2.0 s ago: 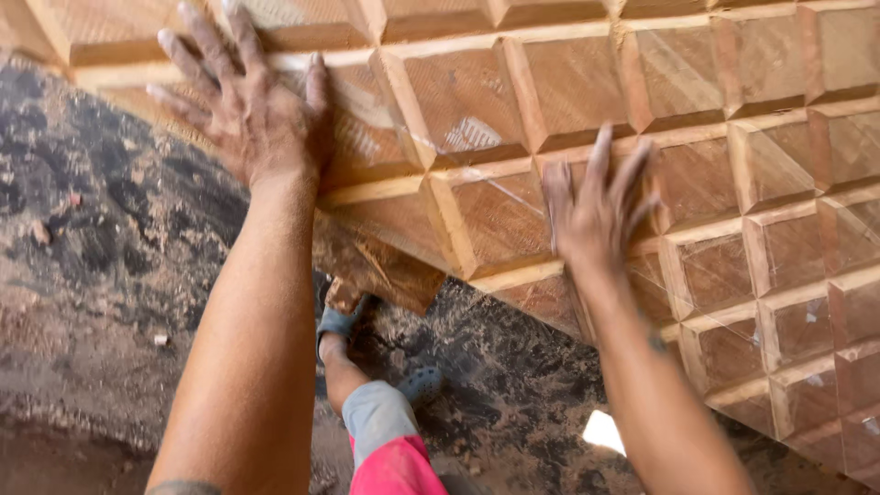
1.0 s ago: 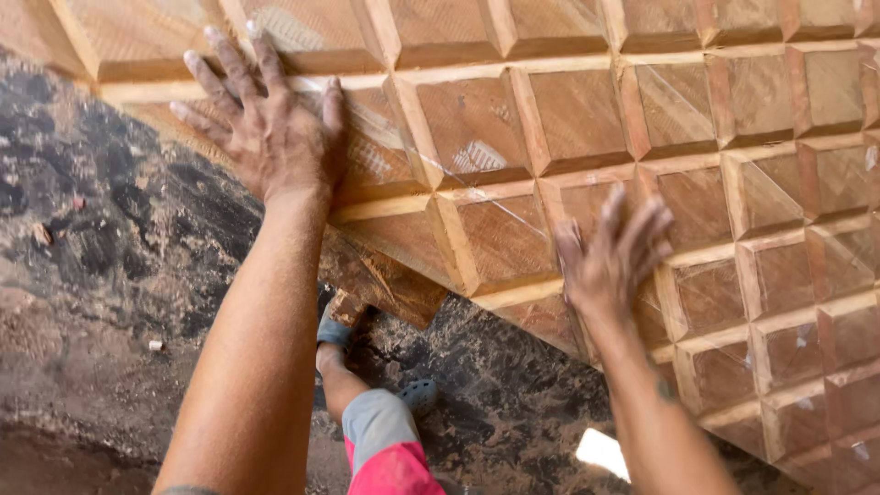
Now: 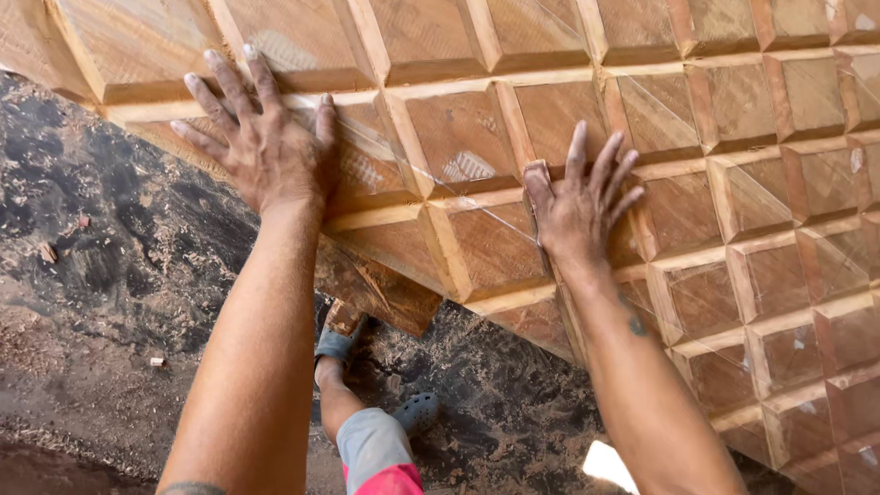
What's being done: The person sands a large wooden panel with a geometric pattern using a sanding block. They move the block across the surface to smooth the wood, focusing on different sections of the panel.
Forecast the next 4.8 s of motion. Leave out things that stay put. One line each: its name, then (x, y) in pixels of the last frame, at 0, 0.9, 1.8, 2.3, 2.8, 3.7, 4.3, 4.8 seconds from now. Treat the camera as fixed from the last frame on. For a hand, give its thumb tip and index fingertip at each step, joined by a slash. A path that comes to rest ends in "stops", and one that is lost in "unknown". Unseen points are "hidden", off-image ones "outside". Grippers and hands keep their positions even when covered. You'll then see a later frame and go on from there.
small sanding block: (535, 186) (550, 243) (533, 180) (532, 158) (529, 90) (527, 149) (508, 118) (513, 183)
left hand: (332, 98)/(249, 49) (327, 87)/(243, 42) (332, 93)/(244, 35) (331, 86)/(239, 34) (336, 89)/(250, 30) (329, 93)/(241, 32) (328, 107)/(236, 43) (322, 113)/(226, 50)
right hand: (532, 179)/(586, 131) (549, 216)/(603, 170) (529, 144)/(593, 104) (528, 131)/(600, 88) (531, 68)/(605, 26) (527, 128)/(589, 94) (510, 94)/(577, 65) (512, 154)/(577, 119)

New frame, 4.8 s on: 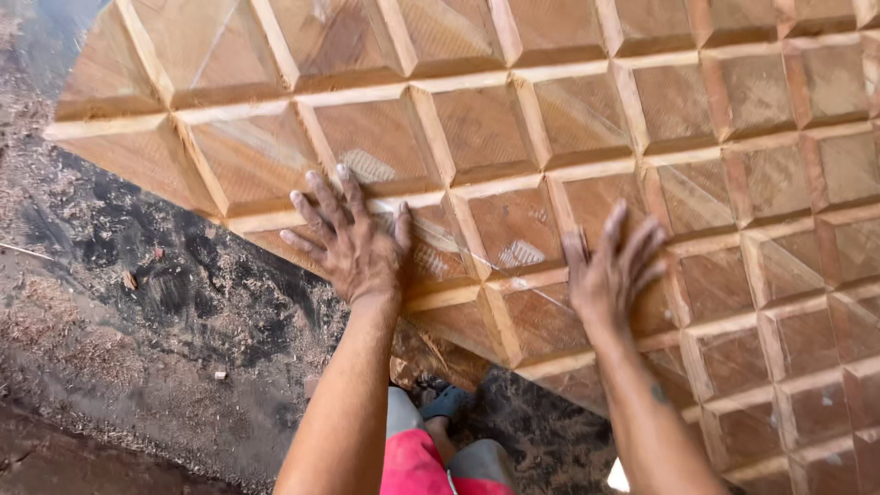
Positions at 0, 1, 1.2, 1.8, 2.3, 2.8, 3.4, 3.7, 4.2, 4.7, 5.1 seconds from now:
small sanding block: (571, 250) (554, 188) (561, 250) (571, 280) (552, 256) (551, 244) (543, 212) (538, 195) hidden hidden hidden
right hand: (569, 227)/(630, 192) (554, 173)/(582, 128) (562, 228)/(583, 186) (563, 274)/(606, 246) (549, 259)/(554, 239) (501, 294)/(534, 227) (473, 300)/(525, 212) (470, 275)/(513, 181) (501, 331)/(540, 227) (499, 342)/(540, 236) (484, 317)/(525, 213)

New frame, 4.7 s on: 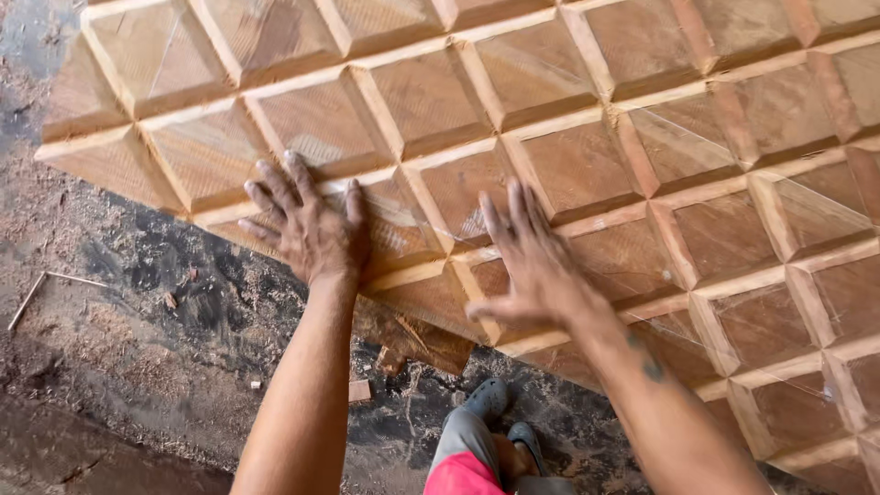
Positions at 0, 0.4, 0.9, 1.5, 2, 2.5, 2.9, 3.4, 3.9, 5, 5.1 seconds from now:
small sanding block: hidden hidden (525, 180) (541, 228) (495, 112) hidden hidden hidden (492, 130) hidden hidden
left hand: (353, 182)/(286, 155) (355, 183)/(291, 155) (360, 181)/(296, 157) (358, 188)/(295, 163) (362, 183)/(296, 157) (364, 193)/(299, 167) (367, 201)/(303, 172) (364, 200)/(298, 169) (353, 186)/(283, 152) (362, 174)/(289, 140) (361, 170)/(290, 136)
right hand: (470, 318)/(495, 199) (457, 293)/(484, 177) (455, 285)/(483, 169) (474, 331)/(493, 216) (423, 222)/(441, 95) (403, 179)/(424, 52) (411, 163)/(428, 67) (420, 213)/(427, 104) (422, 241)/(430, 115) (414, 148)/(428, 31) (450, 206)/(467, 108)

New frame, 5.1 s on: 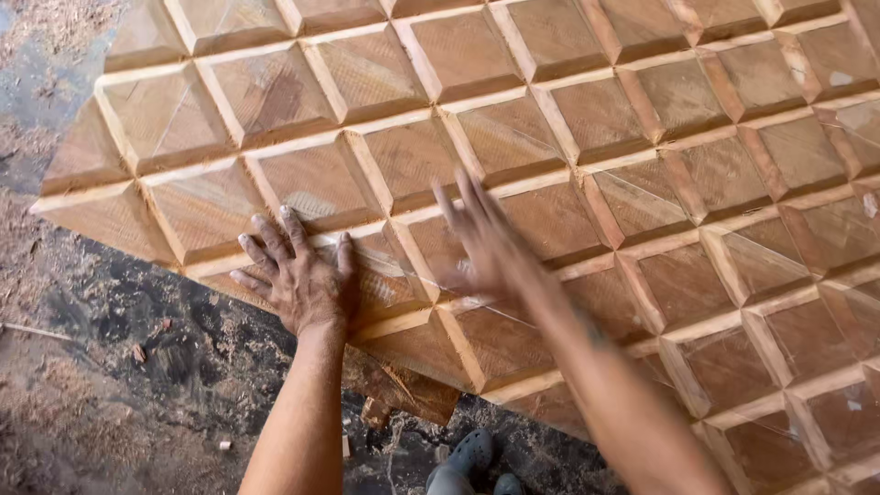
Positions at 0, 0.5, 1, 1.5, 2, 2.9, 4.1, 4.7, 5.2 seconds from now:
small sanding block: hidden (567, 340) (574, 332) (547, 291) (568, 324) (571, 321) (626, 404) (584, 350) (613, 397)
left hand: (347, 237)/(284, 208) (348, 232)/(284, 210) (352, 229)/(293, 210) (350, 231)/(288, 213) (355, 229)/(297, 207) (359, 221)/(299, 200) (364, 213)/(304, 191) stops
right hand: (426, 268)/(439, 184) (507, 428)/(529, 334) (509, 429)/(530, 328) (486, 396)/(511, 288) (517, 439)/(537, 319) (514, 437)/(516, 320) (558, 493)/(581, 396) (532, 459)/(549, 356) outside/(572, 393)

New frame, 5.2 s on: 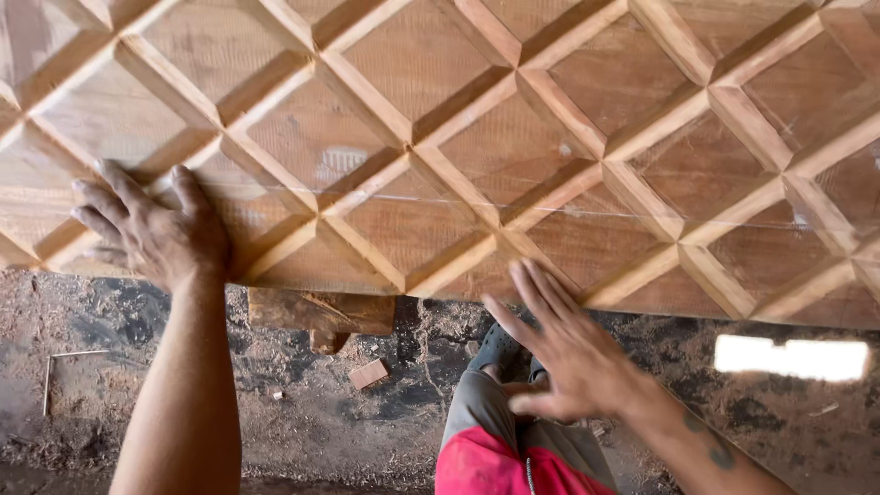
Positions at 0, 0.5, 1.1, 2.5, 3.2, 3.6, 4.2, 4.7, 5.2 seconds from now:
small sanding block: (546, 281) (546, 296) (582, 351) outside (452, 209) (509, 170) (525, 163) (508, 162) (488, 186)
left hand: (180, 162)/(96, 164) (169, 171)/(81, 172) (170, 160)/(80, 152) (475, 288)/(520, 238) (535, 45)/outside (537, 37)/outside (529, 40)/outside (533, 37)/outside (537, 42)/outside
right hand: (502, 408)/(488, 294) (487, 400)/(481, 302) (582, 368)/(592, 321) outside (398, 201)/(451, 198) (410, 117)/(496, 160) (420, 103)/(515, 139) (392, 114)/(492, 149) (365, 119)/(480, 157)

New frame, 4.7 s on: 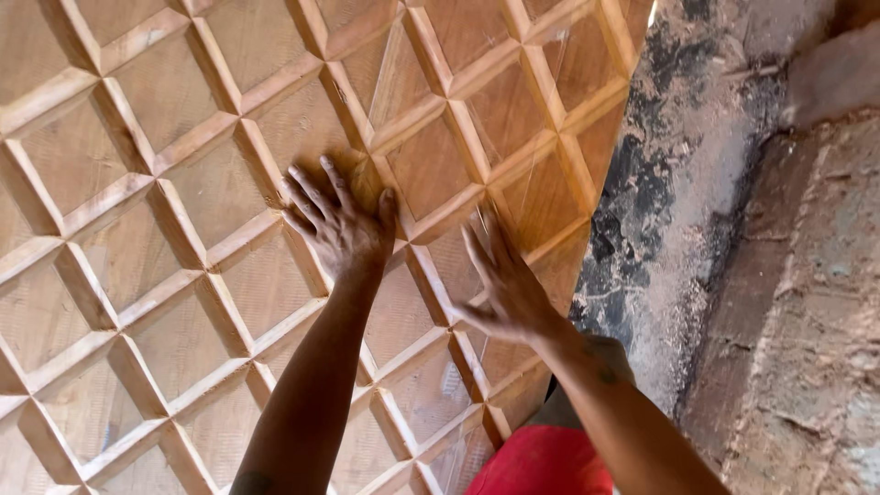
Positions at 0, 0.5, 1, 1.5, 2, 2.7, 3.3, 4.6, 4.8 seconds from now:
small sanding block: (485, 220) (506, 244) (485, 190) (496, 226) (498, 219) (516, 258) (493, 203) (504, 211) (508, 229)
right hand: (454, 305)/(473, 229) (463, 327)/(483, 246) (430, 270)/(454, 190) (456, 316)/(470, 229) (447, 301)/(468, 221) (460, 305)/(479, 214) (439, 297)/(462, 203) (458, 302)/(480, 216) (469, 314)/(489, 226)

